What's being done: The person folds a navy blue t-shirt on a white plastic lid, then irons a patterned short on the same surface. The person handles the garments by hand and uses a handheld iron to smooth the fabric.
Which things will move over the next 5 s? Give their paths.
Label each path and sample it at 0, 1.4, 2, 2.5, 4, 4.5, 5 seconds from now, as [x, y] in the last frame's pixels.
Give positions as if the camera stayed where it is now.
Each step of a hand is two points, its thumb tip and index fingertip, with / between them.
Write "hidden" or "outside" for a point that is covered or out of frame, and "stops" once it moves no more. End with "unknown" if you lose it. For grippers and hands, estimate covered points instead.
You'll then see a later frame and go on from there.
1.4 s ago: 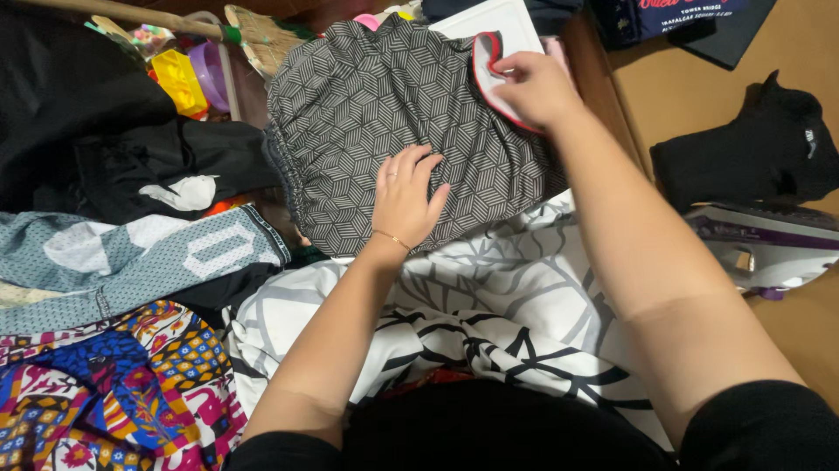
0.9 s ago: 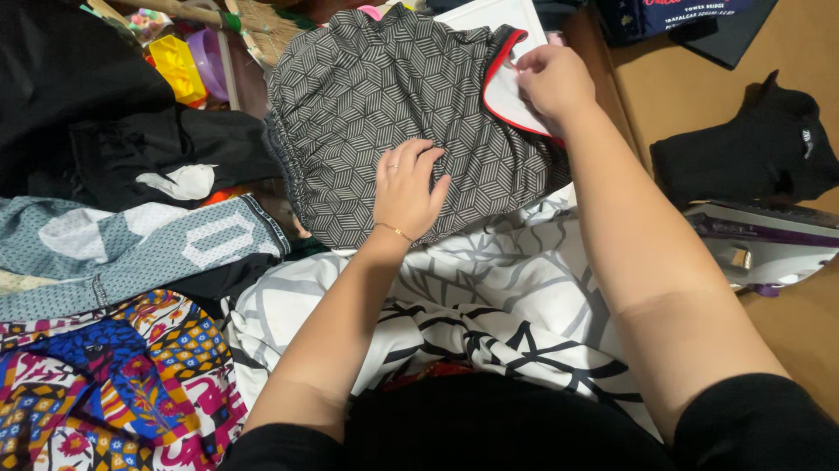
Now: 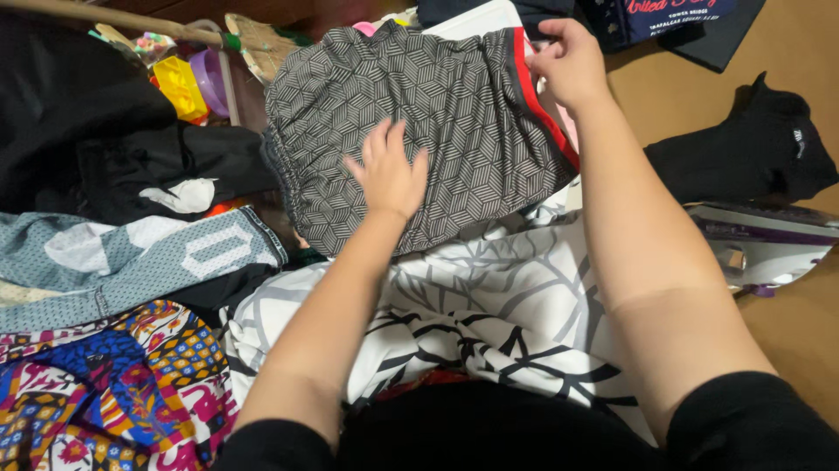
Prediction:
black and white patterned shorts with red trim: [413, 133] [422, 148] [422, 119] [417, 117] [418, 130] stops
purple and white iron: [760, 246] [760, 246] [760, 246] [760, 246] [760, 246] [750, 216] [744, 199]
left hand: [427, 150]/[407, 121] [505, 17]/outside [377, 157]/[354, 120] [362, 182]/[344, 145] [504, 227]/[522, 174] [676, 273]/[722, 217] [621, 248]/[630, 190]
right hand: [529, 64]/[539, 32] [576, 176]/[566, 155] [415, 127]/[425, 80] [409, 152]/[415, 101] [666, 220]/[674, 199] [721, 250]/[752, 242] [710, 236]/[744, 222]

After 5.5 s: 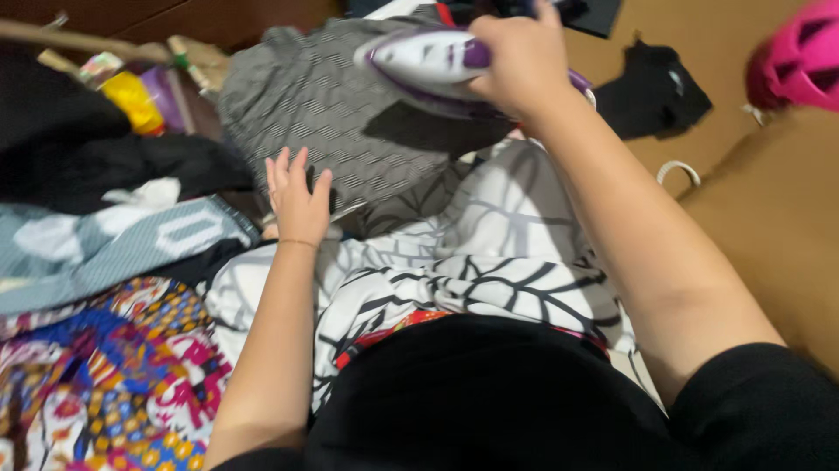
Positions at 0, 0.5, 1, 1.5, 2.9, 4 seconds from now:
purple and white iron: [452, 72] [379, 125] [380, 121] [389, 123] [346, 134] [336, 120]
left hand: [328, 179]/[304, 155] [290, 189]/[278, 195] [258, 188]/[259, 192] [259, 193]/[242, 194] [259, 196]/[247, 188] [259, 196]/[256, 192]
right hand: [468, 85]/[477, 54] [366, 126]/[359, 102] [366, 130]/[360, 97] [364, 134]/[362, 92] [325, 144]/[316, 107] [313, 138]/[302, 97]

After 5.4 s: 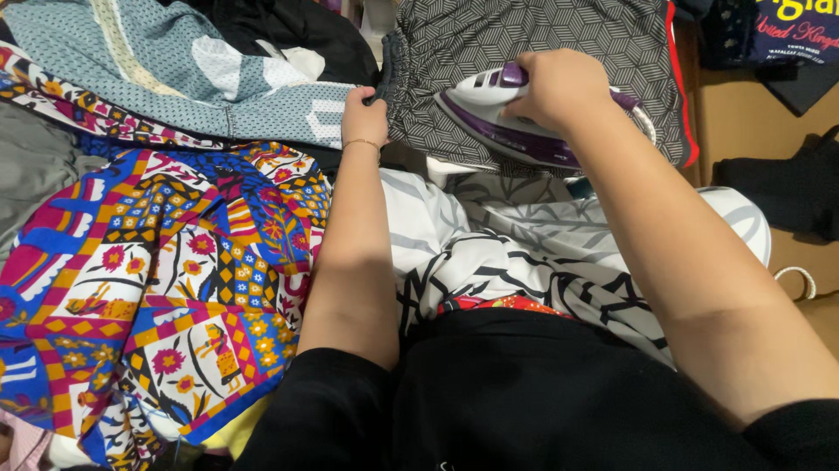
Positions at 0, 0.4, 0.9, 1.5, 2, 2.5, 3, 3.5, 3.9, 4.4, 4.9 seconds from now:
black and white patterned shorts with red trim: [531, 55] [531, 53] [523, 62] [532, 72] stops
purple and white iron: [524, 115] [515, 121] [615, 129] [571, 113] [568, 108] [575, 78] [575, 66] [635, 92] [618, 108] [617, 119] [617, 122]
left hand: [383, 103]/[372, 89] [382, 103]/[373, 90] [374, 105]/[366, 91] [471, 124]/[465, 89] [483, 136]/[466, 94] [485, 139]/[468, 96] [485, 143]/[469, 100] [486, 143]/[470, 100] [485, 137]/[471, 98] [476, 133]/[468, 96] [475, 132]/[467, 96]
right hand: [505, 121]/[516, 76] [499, 128]/[503, 79] [602, 135]/[612, 79] [553, 110]/[578, 70] [561, 74]/[577, 48] [582, 32]/[602, 13] [575, 22]/outside [640, 48]/[669, 19] [617, 92]/[624, 51] [622, 117]/[604, 80] [621, 122]/[601, 84]

